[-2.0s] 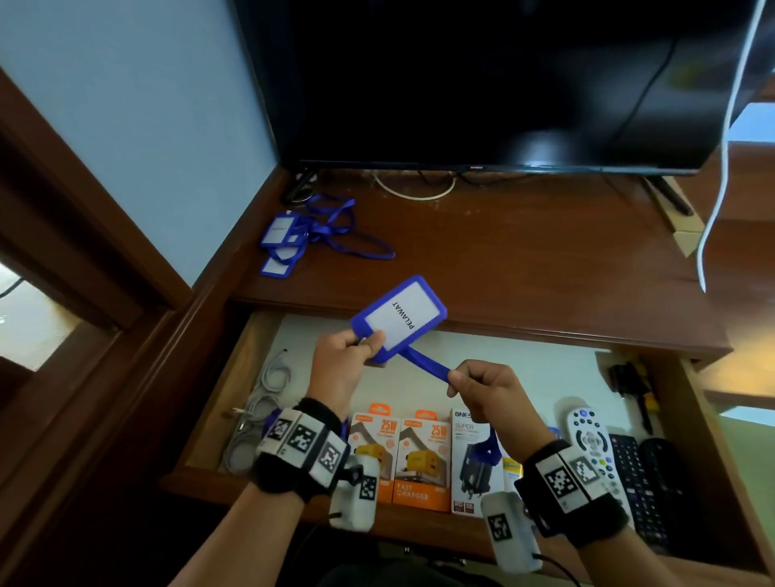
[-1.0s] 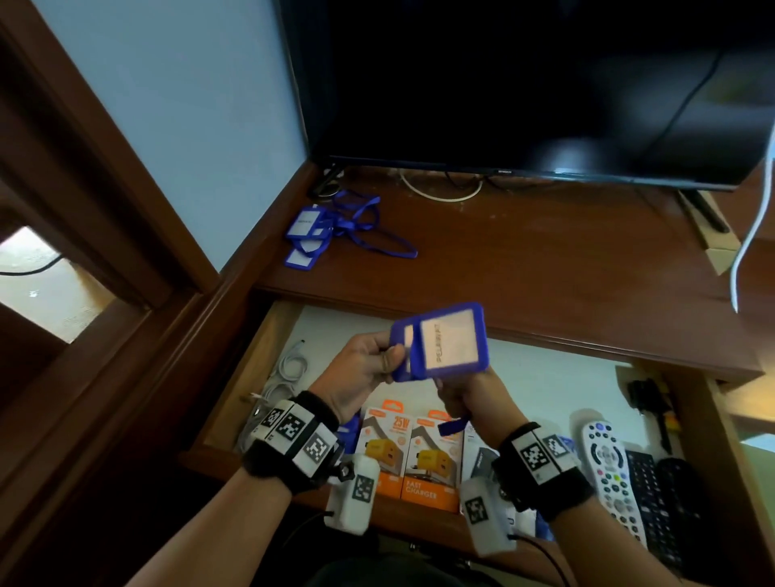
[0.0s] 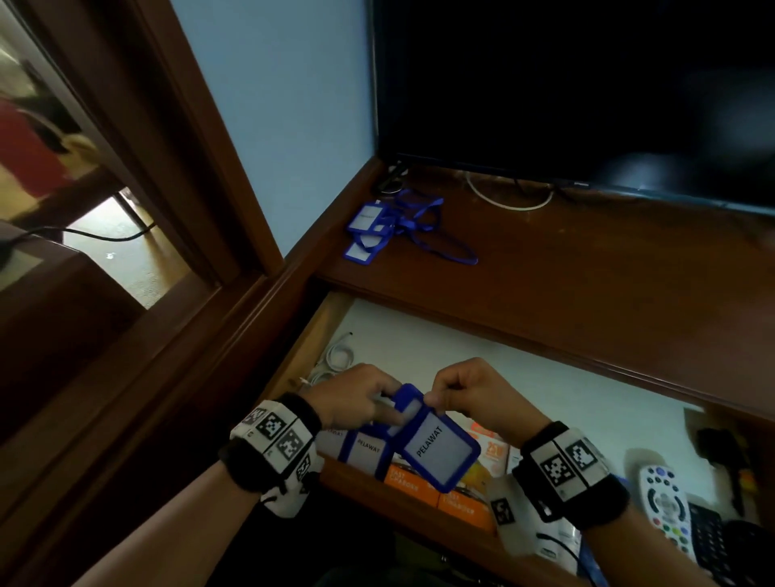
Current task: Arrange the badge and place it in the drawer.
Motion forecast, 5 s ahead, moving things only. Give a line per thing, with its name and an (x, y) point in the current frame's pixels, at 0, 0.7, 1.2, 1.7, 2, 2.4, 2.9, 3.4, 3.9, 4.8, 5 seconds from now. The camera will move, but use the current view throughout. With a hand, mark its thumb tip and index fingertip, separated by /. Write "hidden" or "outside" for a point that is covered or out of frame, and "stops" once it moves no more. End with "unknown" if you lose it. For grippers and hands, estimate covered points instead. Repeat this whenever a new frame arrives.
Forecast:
blue badge with lanyard: (431, 441) (383, 318) (352, 317) (322, 406) (322, 400) (326, 407) (329, 416) (337, 425) stops
blue badge with lanyard: (366, 218) (366, 218) (366, 218) (366, 218) (366, 218) (364, 216) (365, 216) (410, 255) (443, 307) (469, 278) (471, 288)
left hand: (405, 418)/(407, 416) (362, 315)/(378, 310) (334, 319)/(346, 316) (331, 390)/(317, 391) (341, 391)/(334, 380) (339, 392)/(334, 390) (342, 399)/(354, 386) (391, 297)/(377, 269) (454, 291)/(467, 281) (464, 264)/(472, 246) (464, 272)/(462, 235)
right hand: (423, 395)/(438, 411) (396, 325)/(387, 334) (351, 326)/(348, 346) (382, 256)/(380, 257) (369, 223)/(377, 212) (351, 225)/(379, 197) (369, 214)/(372, 198) (417, 254)/(422, 233) (456, 300)/(470, 285) (481, 289)/(485, 308) (489, 291)/(485, 308)

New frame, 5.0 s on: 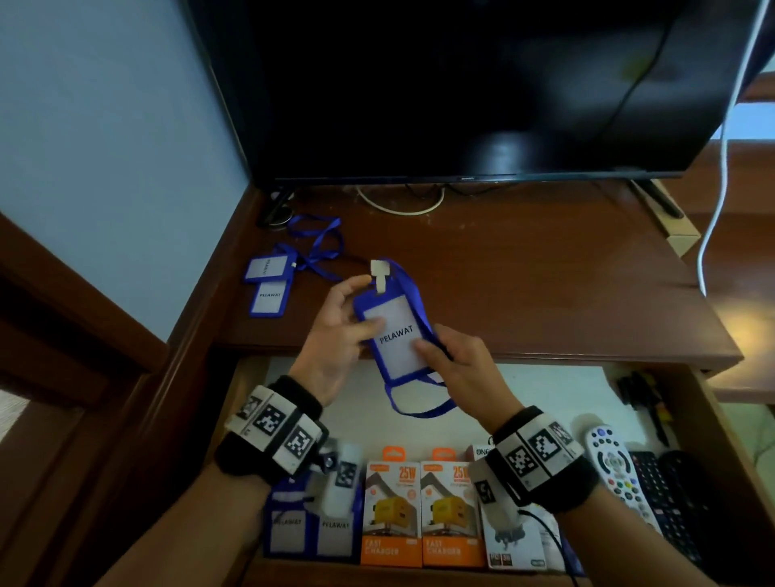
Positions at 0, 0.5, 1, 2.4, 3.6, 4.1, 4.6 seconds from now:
blue badge with lanyard: (396, 335) (381, 399) (389, 334) (351, 332) (385, 418) (341, 470) (333, 522)
left hand: (384, 321)/(371, 279) (361, 389)/(381, 358) (365, 337)/(362, 322) (328, 343)/(325, 337) (353, 420)/(361, 400) (312, 464)/(309, 466) (327, 506)/(327, 496)
right hand: (416, 339)/(416, 352) (414, 356)/(429, 389) (421, 360)/(426, 386) (382, 384)/(396, 415) (379, 436)/(390, 451) (391, 438)/(381, 453) (315, 323)/(311, 331)

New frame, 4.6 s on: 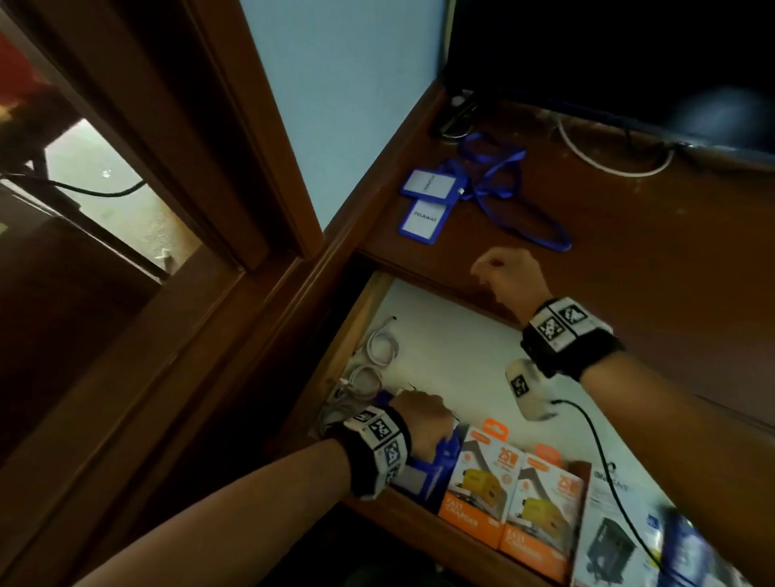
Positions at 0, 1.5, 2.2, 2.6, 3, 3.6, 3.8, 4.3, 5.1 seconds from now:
blue badge with lanyard: (431, 184) (602, 202) outside (707, 450) (626, 428) (699, 429) (682, 475) (723, 462) (712, 392)
blue badge with lanyard: (425, 219) (458, 255) (431, 235) stops
left hand: (427, 452)/(427, 441) (474, 304)/(468, 270) (547, 273)/(541, 266) (730, 426)/(706, 411) (651, 405)/(669, 397) (710, 393)/(717, 347) (690, 442)/outside (663, 417)/(708, 371) (632, 362)/(627, 354)
right hand: (477, 269)/(471, 276) (613, 225)/(615, 197) outside (764, 439)/(769, 391) (699, 430)/(709, 432) (730, 413)/(706, 397) (708, 440)/(668, 436) outside/(762, 510) outside/(746, 510)

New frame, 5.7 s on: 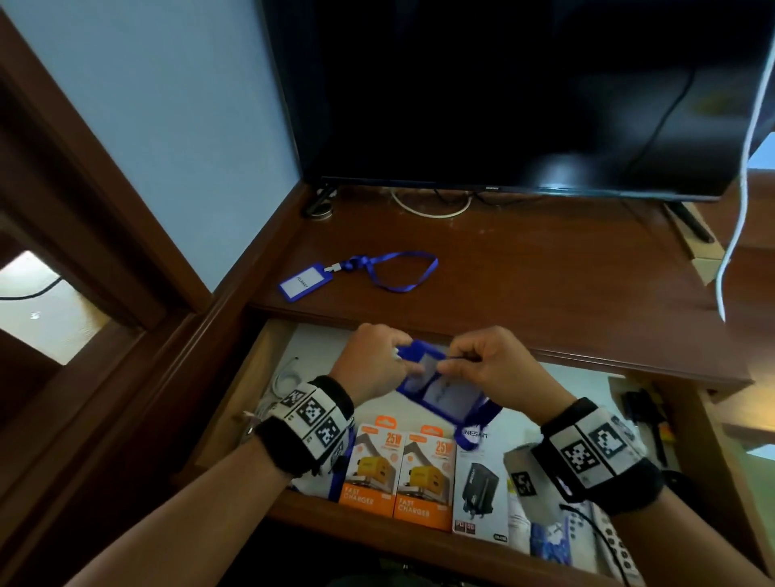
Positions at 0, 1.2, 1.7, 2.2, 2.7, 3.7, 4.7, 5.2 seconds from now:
blue badge with lanyard: (446, 386) (422, 309) (411, 373) (350, 297) (279, 306) (263, 429) (254, 403) (246, 381)
blue badge with lanyard: (304, 282) (304, 282) (304, 282) (304, 282) (304, 282) (318, 311) (339, 362) (350, 358)
left hand: (427, 368)/(412, 357) (400, 327)/(402, 328) (400, 370)/(398, 372) (348, 326)/(363, 318) (285, 339)/(293, 329) (287, 428)/(289, 421) (347, 329)/(355, 330) (356, 332)/(370, 313)
right hand: (436, 363)/(452, 381) (425, 364)/(432, 387) (412, 338)/(425, 356) (370, 331)/(372, 333) (334, 335)/(325, 337) (310, 348)/(318, 303) (373, 366)/(348, 338) (386, 339)/(384, 348)

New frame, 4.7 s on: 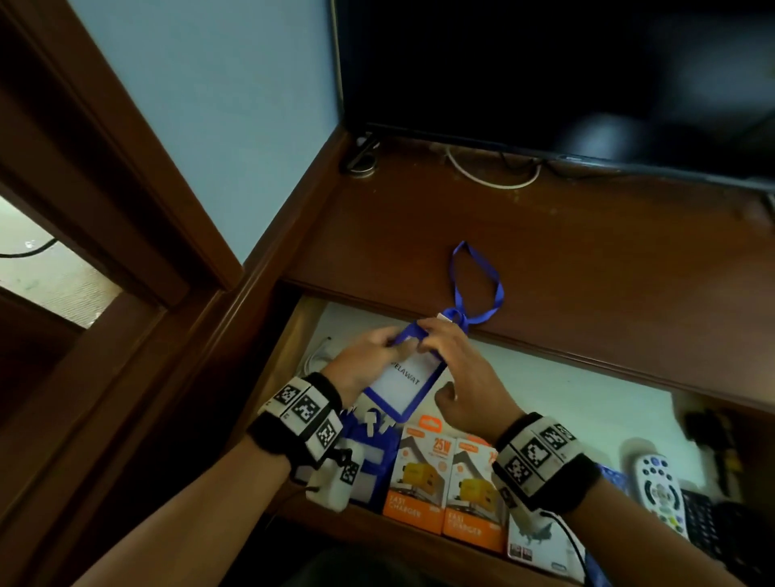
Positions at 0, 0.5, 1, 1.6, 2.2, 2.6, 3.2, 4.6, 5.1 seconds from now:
blue badge with lanyard: (327, 438) (358, 449) stops
blue badge with lanyard: (404, 375) (415, 373) (460, 323) (450, 366) (444, 319) (449, 319) (414, 303) (428, 321) (428, 400)
left hand: (418, 337)/(425, 339) (430, 344)/(447, 322) (454, 293)/(433, 251) (433, 351)/(448, 332) (417, 316)/(431, 300) (425, 316)/(425, 302) (392, 315)/(393, 313) (401, 323)/(406, 321) (389, 380)/(414, 370)
right hand: (445, 384)/(418, 349) (460, 352)/(455, 360) (471, 318)/(462, 317) (459, 352)/(461, 368) (476, 329)/(461, 331) (469, 323)/(462, 329) (452, 351)/(452, 374) (408, 364)/(416, 395) (424, 359)/(436, 379)

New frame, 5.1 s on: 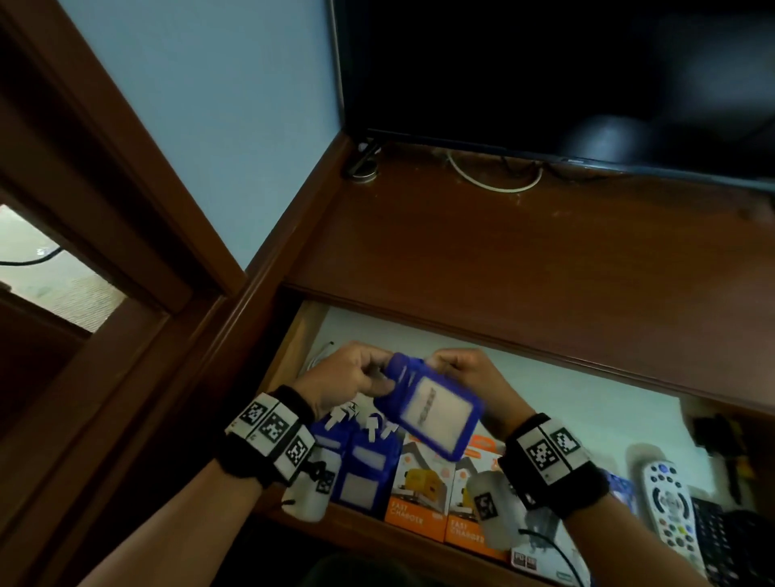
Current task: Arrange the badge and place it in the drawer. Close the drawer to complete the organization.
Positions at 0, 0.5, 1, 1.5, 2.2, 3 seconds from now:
blue badge with lanyard: (430, 405) (433, 353) (348, 436) (348, 453) (354, 431) (354, 431)
wooden drawer: (494, 442) (494, 442) (494, 442) (494, 442) (494, 442) (505, 411)
left hand: (389, 385)/(413, 375) (397, 366)/(416, 352) (347, 423)/(345, 425) (367, 442)/(367, 450) (460, 575)/(455, 535) (468, 537)/(473, 498)
right hand: (423, 364)/(436, 385) (418, 388)/(414, 396) (516, 536)/(522, 559) (521, 565)/outside outside/(524, 575) (521, 543)/(507, 506)

